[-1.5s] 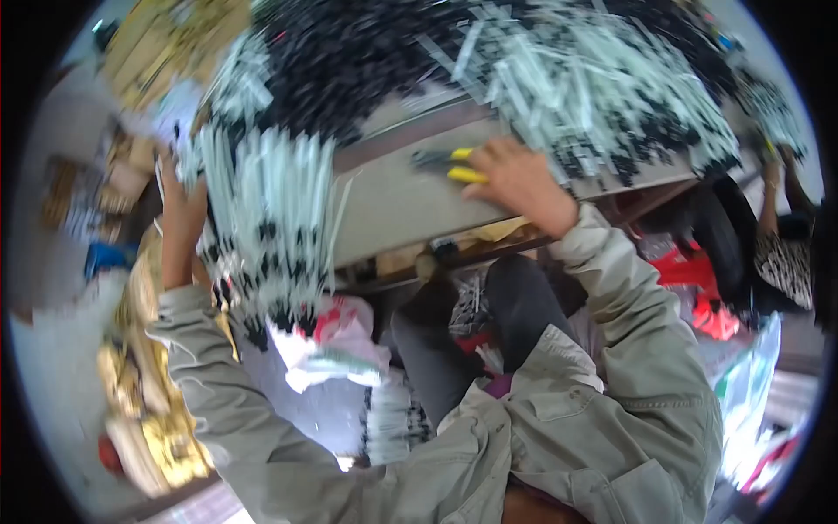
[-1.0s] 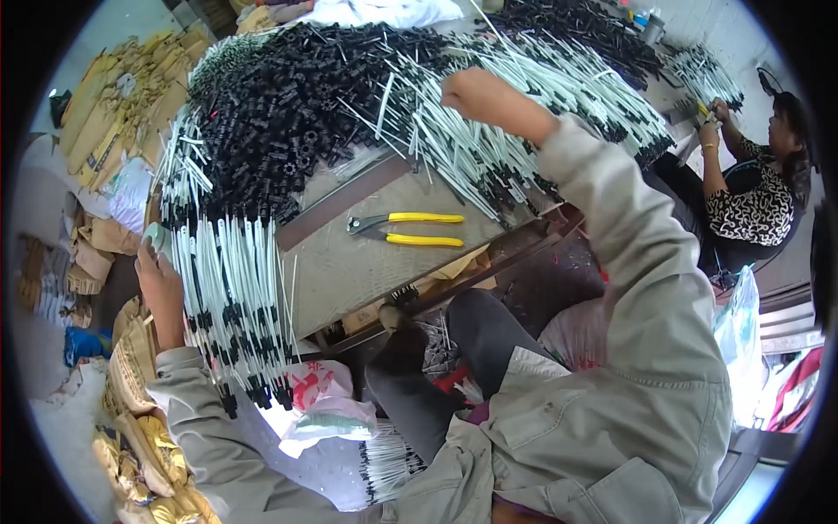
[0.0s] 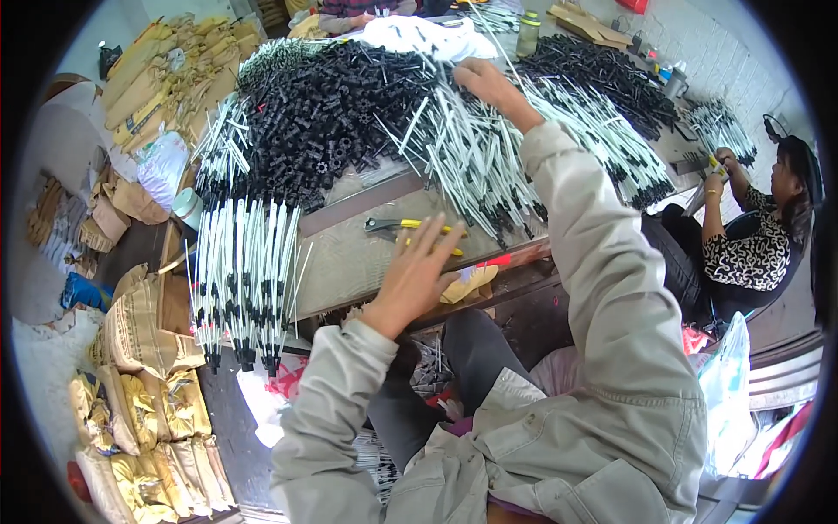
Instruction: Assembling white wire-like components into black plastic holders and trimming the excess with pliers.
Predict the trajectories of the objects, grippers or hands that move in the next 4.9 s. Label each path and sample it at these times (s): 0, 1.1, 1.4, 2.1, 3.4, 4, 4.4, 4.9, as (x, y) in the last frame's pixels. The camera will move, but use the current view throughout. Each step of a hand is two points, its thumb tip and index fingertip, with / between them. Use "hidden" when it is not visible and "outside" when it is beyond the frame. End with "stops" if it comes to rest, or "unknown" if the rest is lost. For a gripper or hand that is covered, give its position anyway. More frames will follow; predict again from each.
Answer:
bunch of white ribs with black tips: hidden (266, 145) (265, 188) (363, 380) (349, 330) (364, 320) (359, 326) (370, 333)
left hand: (454, 270)/(458, 229) (227, 117)/(240, 116) (213, 171)/(233, 172) (339, 351)/(330, 347) (314, 300)/(311, 301) (328, 288)/(345, 272) (322, 302)/(327, 296) (345, 302)/(366, 298)
right hand: (454, 72)/(456, 74) (302, 146)/(302, 125) (296, 204)/(284, 198) (423, 214)/(426, 207) (441, 162)/(454, 160) (477, 319)/(466, 326) (432, 181)/(433, 185) (440, 180)/(450, 190)

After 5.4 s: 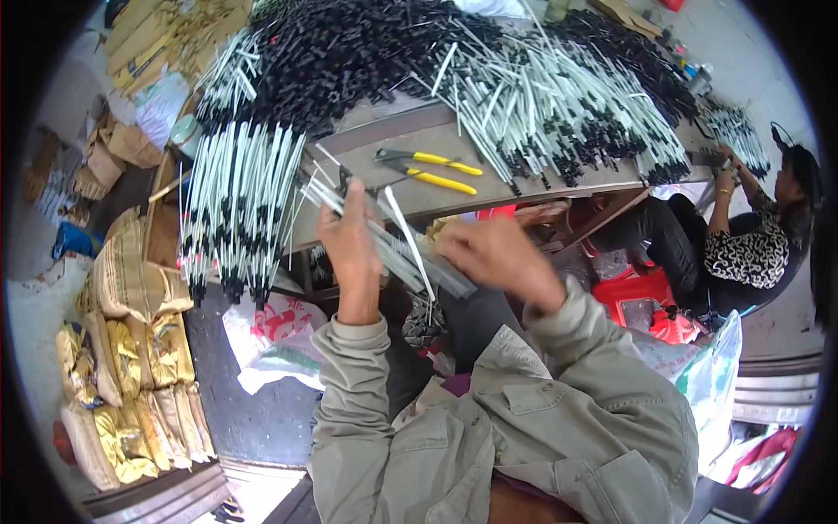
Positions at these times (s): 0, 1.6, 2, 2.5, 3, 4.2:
bunch of white ribs with black tips: (380, 238) (343, 261) (372, 243) (419, 230) (389, 239) (385, 249)
left hand: (355, 182)/(354, 191) (282, 219)/(313, 203) (360, 209)/(388, 212) (399, 184)/(413, 177) (372, 195)/(378, 191) (385, 214)/(377, 205)
right hand: (450, 247)/(450, 243) (473, 79)/(476, 78) (479, 44)/(478, 46) (601, 195)/(608, 187) (453, 115)/(470, 113) (425, 261)/(414, 220)

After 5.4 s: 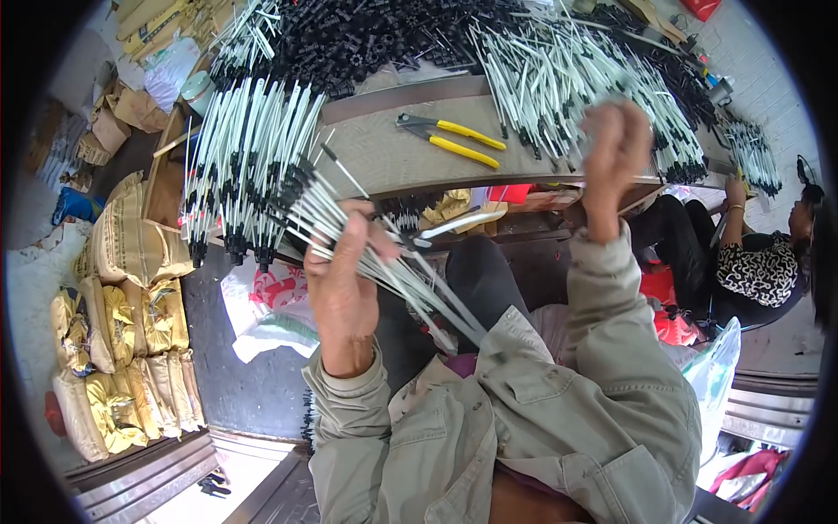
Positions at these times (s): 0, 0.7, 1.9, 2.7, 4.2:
bunch of white ribs with black tips: (367, 249) (428, 222) (457, 224) (429, 219) (340, 231)
left hand: (355, 220)/(366, 207) (425, 188)/(430, 175) (471, 256)/(476, 246) (473, 232)/(473, 211) (417, 267)/(458, 212)
right hand: (609, 111)/(610, 100) (492, 246)/(493, 235) (455, 251)/(444, 221) (466, 275)/(465, 262) (448, 291)/(414, 303)

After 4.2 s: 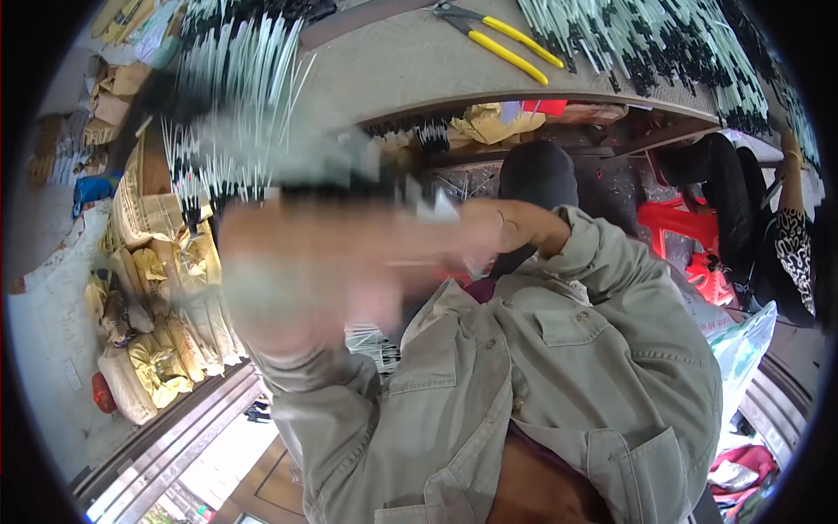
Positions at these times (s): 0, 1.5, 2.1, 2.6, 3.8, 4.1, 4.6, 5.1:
bunch of white ribs with black tips: (321, 177) (383, 184) (416, 128) (415, 117) (388, 92) (381, 89) stops
thin metal wire: hidden hidden hidden hidden outside (387, 75) (380, 72) (379, 68)
left hand: (371, 256)/(445, 162) (364, 238)/(432, 223) (436, 174)/(455, 140) (451, 158)/(461, 132) (406, 102)/(419, 84) (403, 99)/(419, 84) (395, 107)/(403, 91) (392, 105)/(397, 105)
right hand: (467, 228)/(431, 237) (430, 145)/(411, 130) (444, 24)/outside (447, 29)/(421, 14) outside (461, 77)/(413, 64) (469, 83)/(407, 57) (463, 88)/(403, 55)

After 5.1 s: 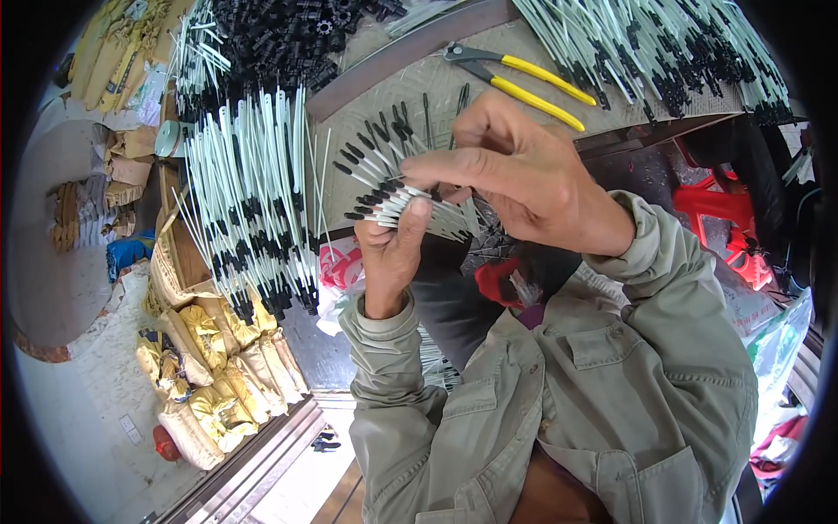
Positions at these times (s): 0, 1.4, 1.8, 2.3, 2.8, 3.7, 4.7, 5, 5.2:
bunch of white ribs with black tips: (399, 183) (404, 185) (404, 185) (400, 187) (403, 189) (418, 183) stops
thin metal wire: (397, 178) (403, 189) (412, 194) (407, 194) (411, 197) (421, 204) (418, 195) (414, 200) (423, 189)
left hand: (418, 198)/(423, 193) (420, 214)/(430, 194) (422, 217)/(428, 193) (413, 223)/(418, 188) (430, 225)/(434, 201) (465, 216)/(469, 185) (460, 205)/(469, 184) (457, 210)/(463, 184) (465, 205)/(470, 177)
right hand: (491, 174)/(421, 165) (469, 179)/(436, 170) (471, 183)/(447, 171) (464, 183)/(443, 170) (455, 187)/(433, 178) outside (412, 2)/(413, 2) (409, 0)/outside outside

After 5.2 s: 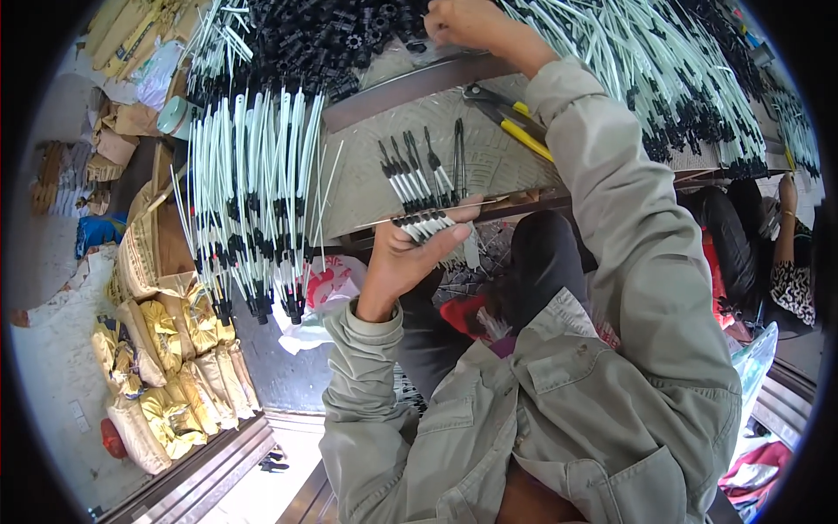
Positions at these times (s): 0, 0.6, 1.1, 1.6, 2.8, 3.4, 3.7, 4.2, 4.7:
thin metal wire: (426, 215) (406, 213) (405, 216) (408, 215) (412, 215) (427, 224) (418, 229) (423, 235) (412, 233)
thin metal wire: hidden (441, 151) (441, 146) (425, 147) (423, 153) (438, 166) (436, 172) (438, 178) (426, 162)
left hand: (463, 234)/(471, 208) (455, 228)/(464, 213) (453, 228)/(462, 214) (455, 229)/(462, 214) (456, 230)/(465, 212) (457, 238)/(434, 192) (460, 239)/(413, 175) (459, 236)/(429, 172) (456, 241)/(453, 204)
right hand: (437, 30)/(444, 30) (489, 151)/(463, 141) (501, 154)/(462, 137) (456, 159)/(430, 146) (446, 149)/(431, 140) (466, 164)/(454, 158) (467, 173)/(459, 165) (460, 180)/(458, 174) (435, 175)/(439, 160)

